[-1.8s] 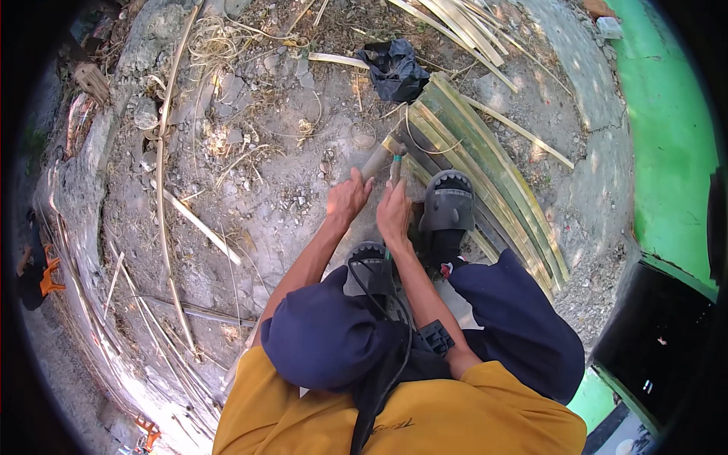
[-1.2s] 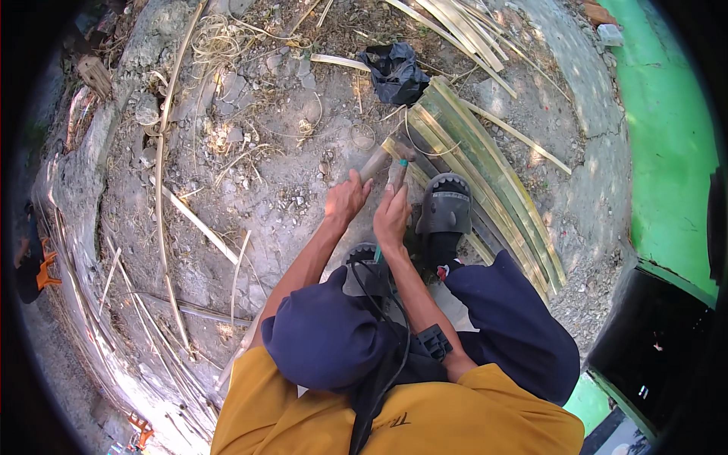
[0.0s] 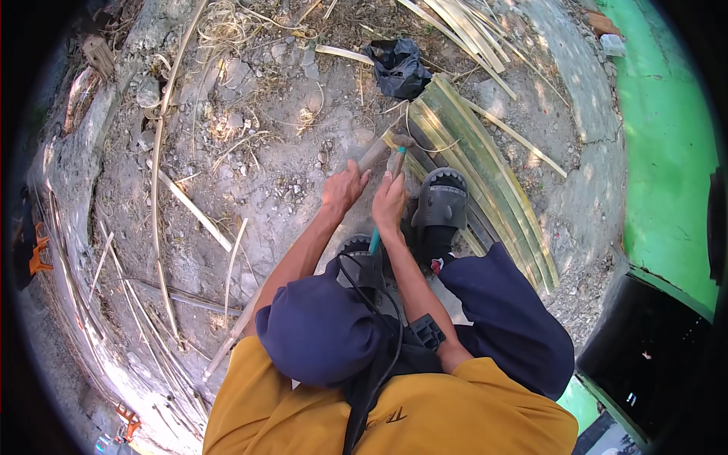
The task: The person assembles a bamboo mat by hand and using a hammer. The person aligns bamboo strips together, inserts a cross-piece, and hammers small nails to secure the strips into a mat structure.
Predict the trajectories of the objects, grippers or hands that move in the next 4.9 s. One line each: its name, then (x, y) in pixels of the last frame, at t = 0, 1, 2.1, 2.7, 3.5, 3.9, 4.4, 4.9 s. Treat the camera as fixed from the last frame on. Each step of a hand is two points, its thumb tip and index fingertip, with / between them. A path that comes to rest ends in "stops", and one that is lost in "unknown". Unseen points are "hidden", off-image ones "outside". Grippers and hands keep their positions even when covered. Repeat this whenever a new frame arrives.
hammer with teal-trimmed handle: (392, 180) (395, 177) (393, 176) (464, 132) (504, 307) (489, 307) (495, 307) (495, 307)
bamboo mat with cross-piece: (478, 180) (477, 181) (477, 176) (483, 185) (481, 201) (471, 199) (474, 195) (473, 190)
left hand: (368, 169)/(349, 169) (372, 168)/(352, 168) (371, 167)/(350, 168) (373, 165)/(353, 163) (345, 96)/(327, 85) (368, 134)/(347, 126) (373, 131)/(366, 131) (392, 121)/(390, 128)
right hand: (391, 169)/(395, 166) (397, 164)/(401, 164) (403, 165)/(412, 160) (457, 107)/(458, 113) (486, 298)/(489, 293) (478, 299)/(481, 295) (467, 252)/(456, 243) (473, 244)/(465, 231)

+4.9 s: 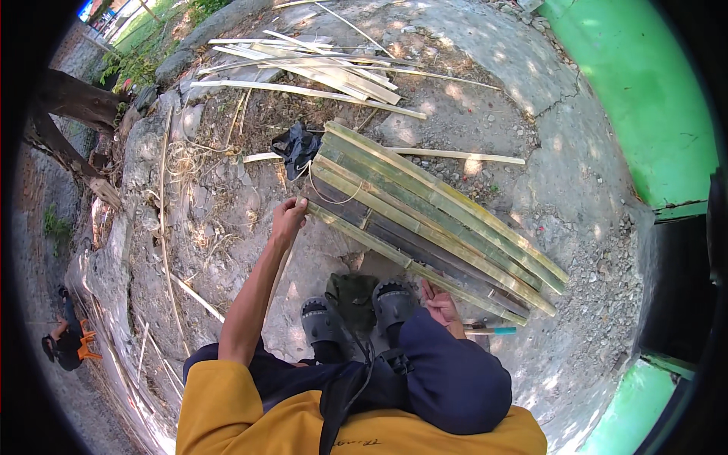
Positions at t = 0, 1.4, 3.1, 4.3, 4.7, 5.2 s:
hammer with teal-trimmed handle: (482, 331) (482, 331) hidden (476, 327) (481, 328) (407, 231)
bamboo mat with cross-piece: (423, 222) (513, 233) (238, 119) (280, 154) (276, 154) (279, 159)
left hand: (307, 195)/(310, 201) (369, 203)/(358, 190) (237, 128)/(243, 123) (333, 217)/(325, 214) (347, 215)/(339, 214) (342, 217)/(337, 217)
right hand: (440, 274)/(431, 264) (582, 247)/(570, 223) (510, 138)/(501, 126) (483, 337)/(494, 327) (489, 334)/(490, 323) (433, 245)/(432, 235)

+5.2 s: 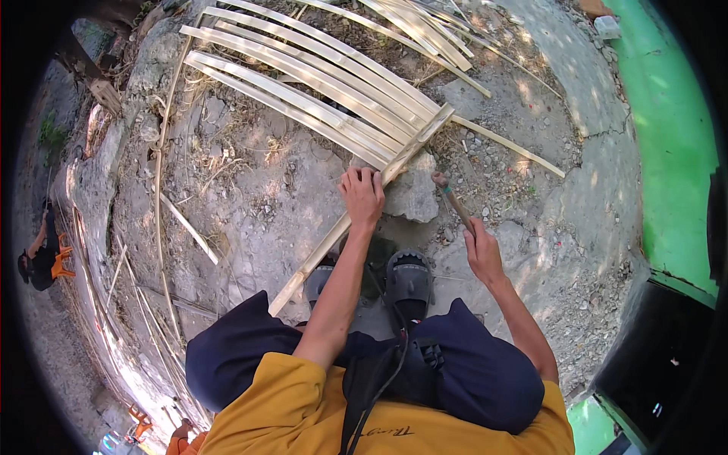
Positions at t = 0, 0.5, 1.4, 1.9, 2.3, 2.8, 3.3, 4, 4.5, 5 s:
hammer with teal-trimmed handle: (461, 213) (420, 200) (423, 198) (427, 201) (426, 195) (431, 192) (427, 179) (427, 192) (424, 194) (451, 186)
bamboo mat with cross-piece: (318, 89) (319, 92) (319, 87) (320, 86) (320, 89) (320, 86) (317, 86) (320, 85) (318, 80) (322, 74)
right hand: (468, 230)/(470, 220) (436, 216)/(435, 203) (437, 208)/(436, 200) (437, 201)/(437, 197) (437, 200)/(438, 194) (438, 198)/(441, 193) (433, 191)/(438, 187) (426, 198)/(431, 196) (427, 198)/(432, 196) (441, 196)/(446, 192)

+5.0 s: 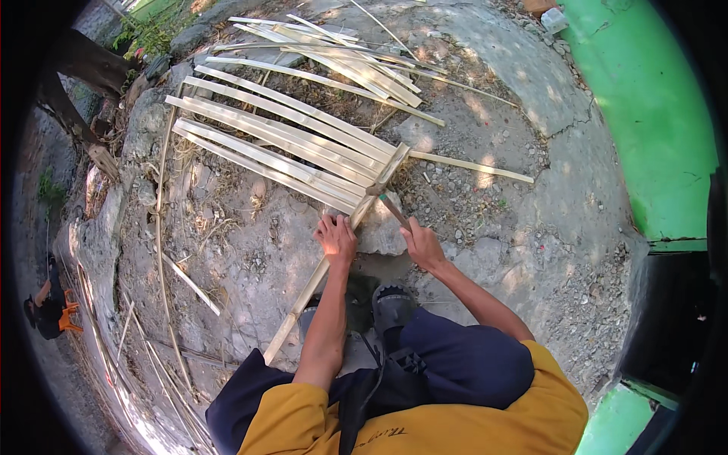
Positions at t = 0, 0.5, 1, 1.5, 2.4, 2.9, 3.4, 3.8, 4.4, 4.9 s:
hammer with teal-trimmed handle: (400, 217) (475, 319) (479, 321) (474, 325) hidden hidden hidden hidden (464, 331) (464, 331)
bamboo mat with cross-piece: (284, 136) (278, 131) (282, 136) (281, 138) (267, 140) (259, 125) (308, 58) (513, 54) (559, 271) (477, 255)
left hand: (347, 213)/(344, 216) (354, 211)/(336, 215) (304, 174)/(296, 183) (286, 160)/(287, 168) (288, 169)/(279, 166) (286, 159)/(273, 153) (347, 167)/(319, 142) (403, 198)/(409, 158) (472, 258)/(512, 242) (444, 268)/(468, 260)
right hand: (405, 228)/(410, 223) (483, 334)/(486, 331) (494, 321)/(497, 317) (479, 322)/(478, 315) (320, 115)/(330, 122) (327, 98)/(332, 105) (404, 91)/(390, 99) (450, 103)/(434, 100) (554, 271)/(530, 243) (509, 274)/(500, 266)

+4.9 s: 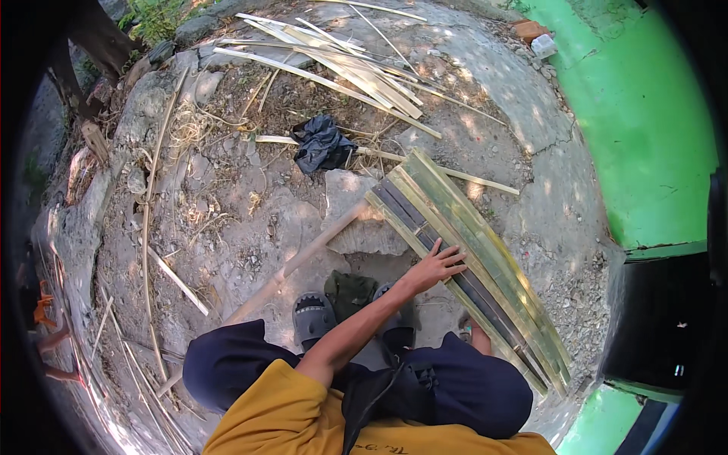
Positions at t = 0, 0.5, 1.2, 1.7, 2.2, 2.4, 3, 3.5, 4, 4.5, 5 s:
bamboo mat with cross-piece: (472, 259) (431, 229) (417, 222) (423, 223) (423, 231) (421, 233) (423, 236) (433, 238) stops
left hand: (443, 269)/(465, 262) (401, 243)/(423, 230) (294, 218)/(300, 191) (272, 248)/(255, 244) (279, 265)/(264, 271) (279, 284)/(267, 291) (283, 284)/(271, 285) (356, 216)/(353, 182) (370, 207)/(368, 172) (371, 198)/(370, 166) (356, 228)/(357, 199)
right hand: (500, 278)/(491, 271) (445, 255)/(437, 252) (428, 256)/(434, 232) (420, 258)/(413, 232) (439, 273)/(422, 250) (431, 289)/(421, 263) (366, 244)/(367, 214) (386, 259)/(389, 230) (412, 265)/(418, 241) (424, 251)/(427, 226) (436, 163)/(430, 161)

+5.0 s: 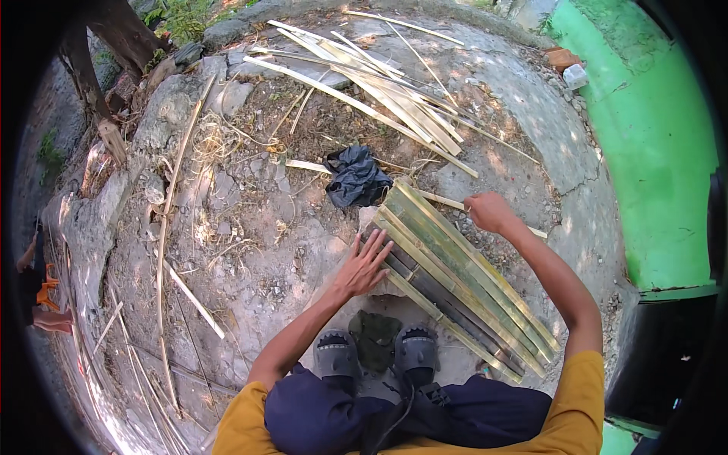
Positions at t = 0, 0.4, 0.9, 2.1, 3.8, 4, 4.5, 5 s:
long bamboo strip, one side dark and one pale: (367, 109) (355, 103) (364, 98) (438, 330) (435, 326) (437, 325) (439, 326) (447, 331)
left hand: (388, 268)/(391, 239) (392, 272)/(394, 242) (391, 274)/(394, 246) (335, 230)/(332, 223) (345, 246)/(343, 240) (345, 245)/(342, 238) stops
right hand: (474, 208)/(468, 204) (398, 131)/(397, 120) (394, 117)/(394, 108) (489, 369)/(496, 361) (490, 371)/(496, 366) (492, 370)/(498, 365) (491, 369)/(498, 362) (461, 347)/(481, 327)

